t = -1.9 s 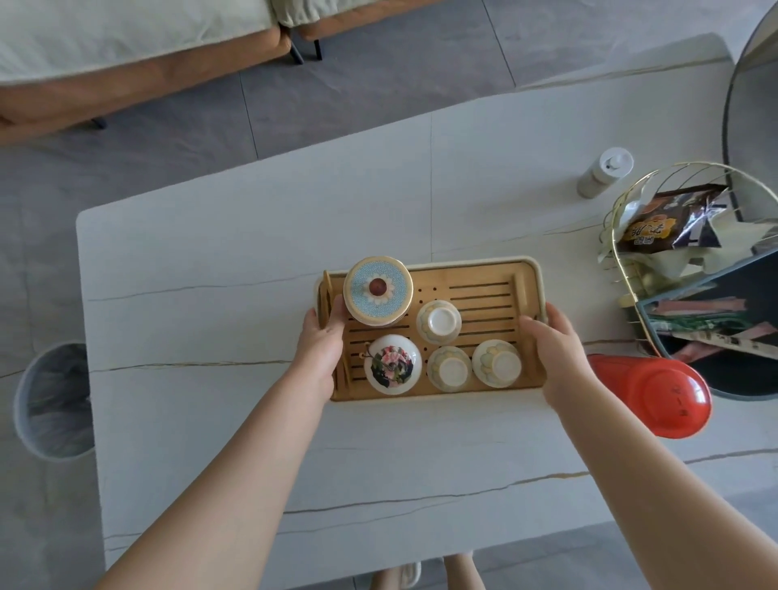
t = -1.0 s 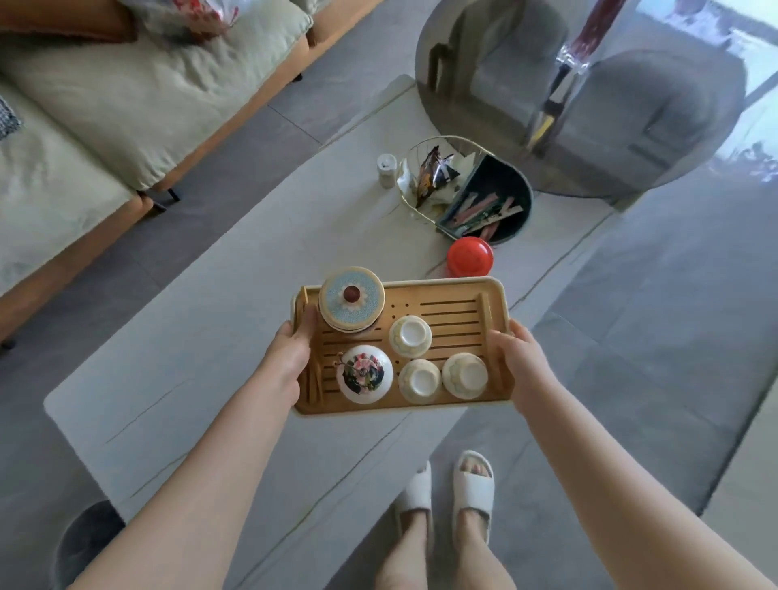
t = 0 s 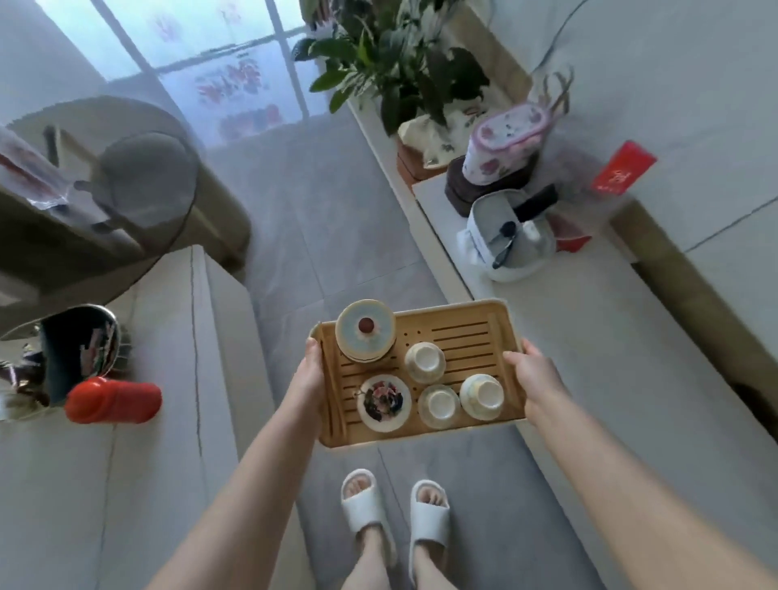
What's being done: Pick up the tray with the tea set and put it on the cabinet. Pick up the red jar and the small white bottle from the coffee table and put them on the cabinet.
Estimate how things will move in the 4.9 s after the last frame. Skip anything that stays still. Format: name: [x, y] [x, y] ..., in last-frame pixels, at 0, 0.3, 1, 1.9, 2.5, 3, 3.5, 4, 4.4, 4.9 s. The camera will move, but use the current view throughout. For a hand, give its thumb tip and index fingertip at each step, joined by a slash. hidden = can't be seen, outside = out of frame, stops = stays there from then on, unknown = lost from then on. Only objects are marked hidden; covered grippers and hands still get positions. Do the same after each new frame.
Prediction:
bamboo tray with tea set: [419, 372] [508, 365] [577, 328] [566, 311] [567, 309] stops
left hand: [310, 338]/[346, 353] [415, 304]/[437, 330] [508, 282]/[523, 303] [512, 307]/[507, 307] [515, 312]/[497, 313] [533, 318]/[514, 318] [521, 341]/[507, 344] [314, 372]/[311, 374] [131, 421]/[137, 422] [60, 392]/[53, 403]
right hand: [503, 353]/[511, 335] [595, 368]/[603, 357] [653, 336]/[663, 330] [624, 299]/[624, 292] [628, 290]/[626, 282] [619, 300]/[633, 289] [554, 318]/[551, 309] [345, 340]/[352, 333] [170, 371]/[184, 360] [86, 361]/[90, 351]

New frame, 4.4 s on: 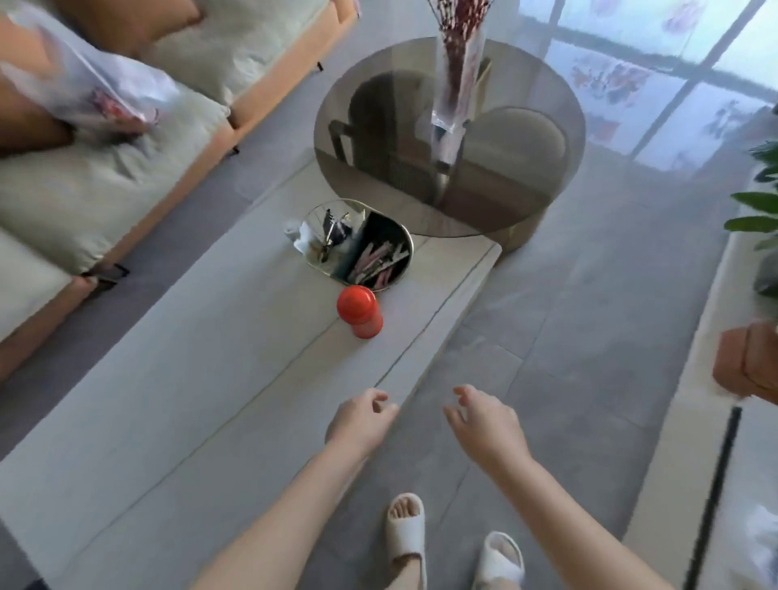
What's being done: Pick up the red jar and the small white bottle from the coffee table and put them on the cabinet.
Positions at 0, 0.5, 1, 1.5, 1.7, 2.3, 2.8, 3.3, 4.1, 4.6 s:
red jar: [360, 311] [360, 311] [358, 317] [331, 313] [333, 314] [324, 309] [328, 307] [389, 337] [615, 568] outside
small white bottle: [293, 230] [293, 230] [293, 230] [293, 230] [293, 230] [293, 231] [286, 290] [329, 330] [532, 489] outside
left hand: [394, 402]/[388, 395] [360, 306]/[345, 301] [345, 299]/[335, 297] [298, 285]/[302, 285] [279, 244]/[276, 239] [296, 237]/[288, 220] [292, 292]/[280, 283] [342, 335]/[327, 318] [537, 518]/[534, 475] outside
right hand: [449, 399]/[456, 390] [391, 302]/[393, 289] [352, 321]/[339, 279] [317, 318]/[304, 280] [316, 320]/[304, 282] [308, 320]/[298, 276] [314, 320]/[309, 279] [375, 351]/[389, 303] [586, 573]/[675, 554] outside

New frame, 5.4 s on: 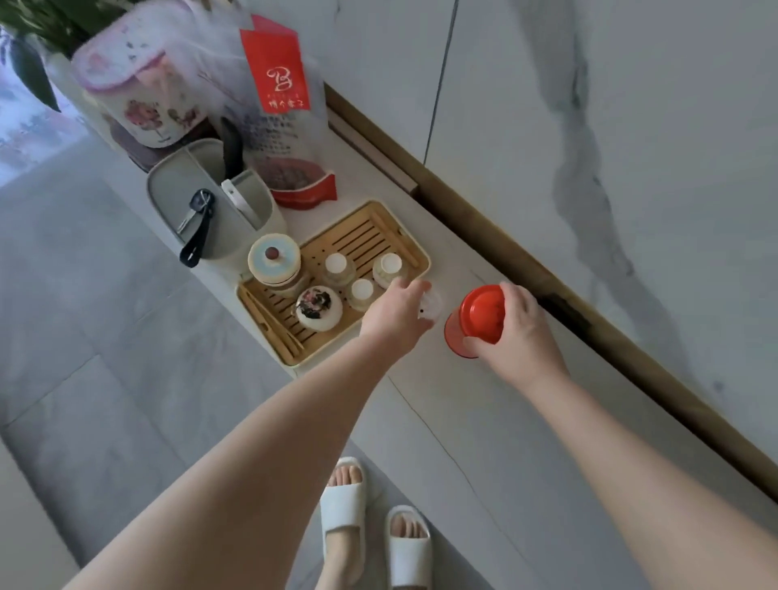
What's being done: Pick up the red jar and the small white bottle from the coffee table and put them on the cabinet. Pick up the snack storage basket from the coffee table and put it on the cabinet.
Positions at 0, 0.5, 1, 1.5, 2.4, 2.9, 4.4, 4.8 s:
left hand: [431, 320]/[424, 279] [421, 320]/[425, 287] [414, 332]/[401, 293] [132, 579]/[129, 539] unknown
right hand: [463, 337]/[502, 279] [453, 327]/[491, 277] [453, 340]/[477, 290] [189, 587]/[219, 469] unknown

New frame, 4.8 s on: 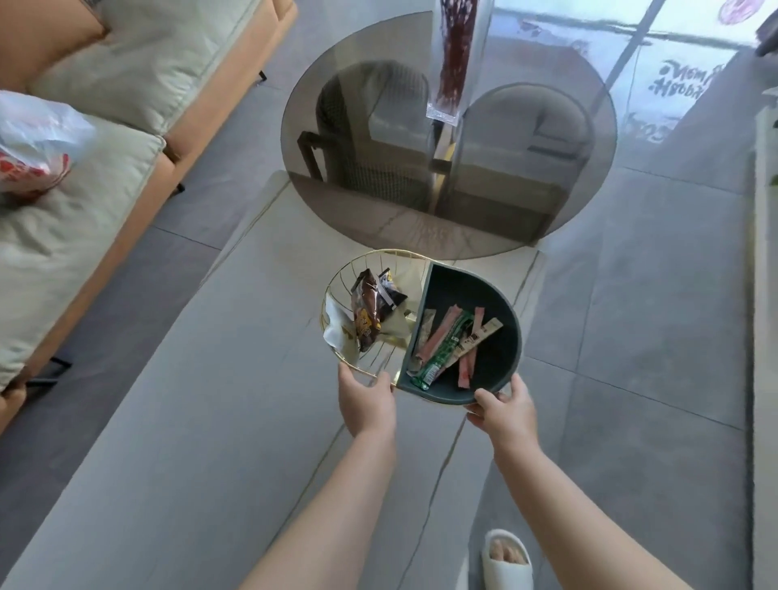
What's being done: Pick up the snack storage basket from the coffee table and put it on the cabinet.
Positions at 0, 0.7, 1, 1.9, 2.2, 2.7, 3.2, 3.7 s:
gold wire and green snack basket: [421, 326] [686, 494] outside outside outside outside outside outside
left hand: [381, 373]/[342, 359] [628, 562]/[567, 504] outside outside outside outside outside outside
right hand: [479, 392]/[492, 366] outside outside outside outside outside outside outside

